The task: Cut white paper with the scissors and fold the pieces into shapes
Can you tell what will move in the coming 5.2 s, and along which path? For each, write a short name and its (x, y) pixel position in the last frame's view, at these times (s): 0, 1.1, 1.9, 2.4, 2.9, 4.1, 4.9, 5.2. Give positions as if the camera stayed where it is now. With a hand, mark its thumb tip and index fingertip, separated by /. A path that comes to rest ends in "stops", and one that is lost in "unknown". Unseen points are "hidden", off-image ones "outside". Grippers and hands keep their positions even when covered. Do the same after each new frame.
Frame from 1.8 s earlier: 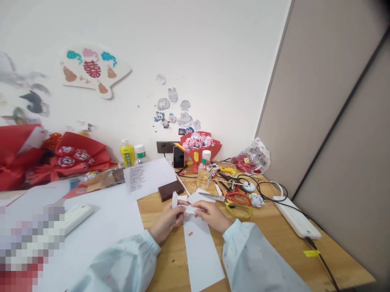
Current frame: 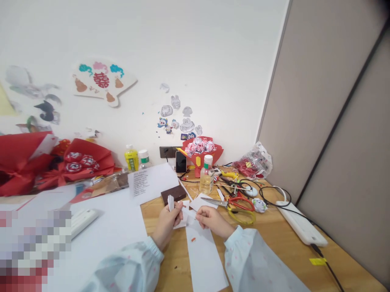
small white paper piece: (192, 217) (198, 204) hidden hidden hidden hidden hidden hidden
white paper rectangle: (182, 213) (182, 213) (182, 213) (189, 212) (195, 217) (193, 205) stops
left hand: (183, 201)/(181, 214) (184, 200)/(184, 208) (179, 204)/(177, 209) (178, 198)/(178, 207) (187, 203)/(185, 204) (190, 205)/(185, 215) stops
right hand: (195, 216)/(197, 219) (201, 205)/(205, 212) (191, 225)/(182, 221) (190, 224)/(188, 218) (199, 215)/(193, 209) (190, 218)/(192, 217) stops

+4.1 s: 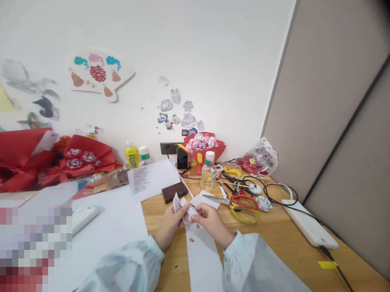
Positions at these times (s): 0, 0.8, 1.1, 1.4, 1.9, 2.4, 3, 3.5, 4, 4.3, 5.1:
bunch of folded white paper pieces: (177, 204) (176, 207) (176, 206) (178, 207) (176, 206) (179, 207) (177, 207) (172, 206) (167, 204) (164, 203) (182, 208)
white paper rectangle: (190, 212) (189, 215) (189, 215) (192, 218) (192, 218) (195, 222) (193, 219) (191, 216) (188, 212) (187, 209) (187, 202)
left hand: (190, 206)/(186, 216) (190, 206)/(185, 219) (190, 205)/(184, 219) (192, 207)/(186, 219) (189, 204)/(185, 220) (190, 206)/(187, 221) (189, 205)/(184, 221) (184, 201)/(181, 218) (179, 199)/(177, 214) (176, 199)/(177, 214) (190, 204)/(186, 223)
right hand: (190, 219)/(193, 218) (191, 217)/(194, 220) (190, 217)/(192, 221) (189, 218)/(189, 223) (189, 217)/(191, 223) (188, 219)/(190, 226) (188, 220)/(195, 227) (191, 222)/(195, 227) (190, 219)/(195, 225) (193, 214)/(196, 221) (196, 216)/(197, 222)

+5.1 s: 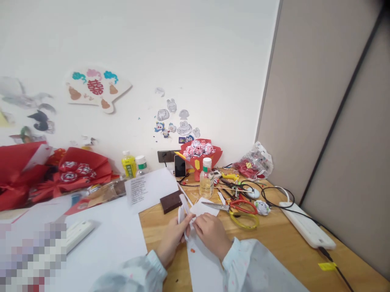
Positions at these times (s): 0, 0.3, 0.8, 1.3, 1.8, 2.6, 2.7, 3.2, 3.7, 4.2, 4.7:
white paper rectangle: (186, 208) (186, 208) (188, 211) (188, 212) (189, 211) (191, 211) (191, 211) (195, 208) stops
left hand: (189, 211)/(186, 230) (190, 212)/(186, 226) (191, 213)/(189, 227) (188, 212)/(187, 224) (191, 215)/(188, 224) (193, 216)/(191, 221) (194, 217)/(191, 223) (197, 222)/(193, 229) (198, 221)/(194, 233) (196, 225)/(194, 233) (195, 223)/(192, 233)
right hand: (195, 222)/(196, 228) (192, 228)/(189, 220) (191, 230)/(187, 224) (194, 228)/(192, 224) (195, 224)/(194, 226) (193, 222)/(197, 218) (194, 221)/(197, 217) (195, 218)/(199, 219) (196, 217)/(199, 219) (196, 217)/(199, 218) (198, 214)/(200, 211)

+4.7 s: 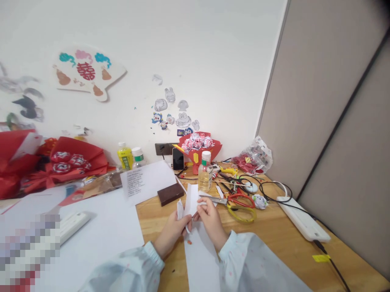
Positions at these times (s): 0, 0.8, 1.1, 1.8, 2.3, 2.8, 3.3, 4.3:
white paper rectangle: (192, 200) (194, 212) (198, 228) (199, 231) (201, 233) (200, 237) (197, 237) (199, 230)
left hand: (192, 217)/(189, 226) (186, 208)/(182, 216) (191, 210)/(187, 218) (192, 211)/(190, 219) (193, 213)/(188, 222) stops
right hand: (196, 208)/(197, 204) (199, 209)/(200, 214) (195, 214)/(190, 208) (193, 213)/(192, 213) (192, 214)/(193, 214) (192, 216)/(195, 217) (191, 216)/(195, 224) (195, 214)/(198, 222)

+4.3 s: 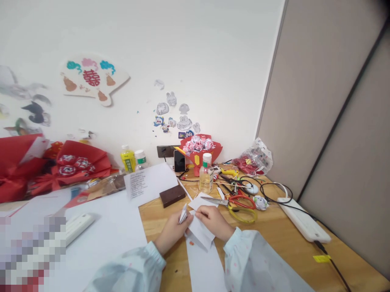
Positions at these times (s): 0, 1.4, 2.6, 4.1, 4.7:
bunch of folded white paper pieces: (183, 214) (180, 211) (182, 211) (177, 209) (181, 211)
white paper rectangle: (201, 230) (196, 223) (199, 222) (195, 201) (194, 200)
left hand: (194, 214)/(189, 224) (191, 208)/(191, 217) (194, 211)/(193, 217) (188, 207)/(187, 213) (194, 209)/(191, 223)
right hand: (197, 214)/(200, 222) (196, 213)/(187, 209) (196, 212)/(196, 213) (194, 215)/(191, 213) (196, 210)/(197, 212)

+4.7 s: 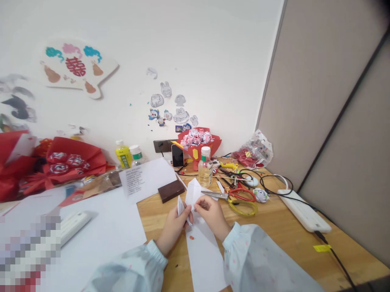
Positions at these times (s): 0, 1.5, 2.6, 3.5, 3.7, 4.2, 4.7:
white paper rectangle: (193, 195) (199, 206) (194, 209) (197, 214) stops
left hand: (193, 205)/(191, 218) (195, 218)/(189, 228) (184, 200)/(185, 213) (193, 210)/(190, 216) stops
right hand: (195, 205)/(196, 207) (207, 194)/(205, 187) (203, 201)/(199, 201) (200, 208)/(199, 209) (200, 207)/(200, 210) (205, 203)/(198, 207) (201, 206)/(202, 212)

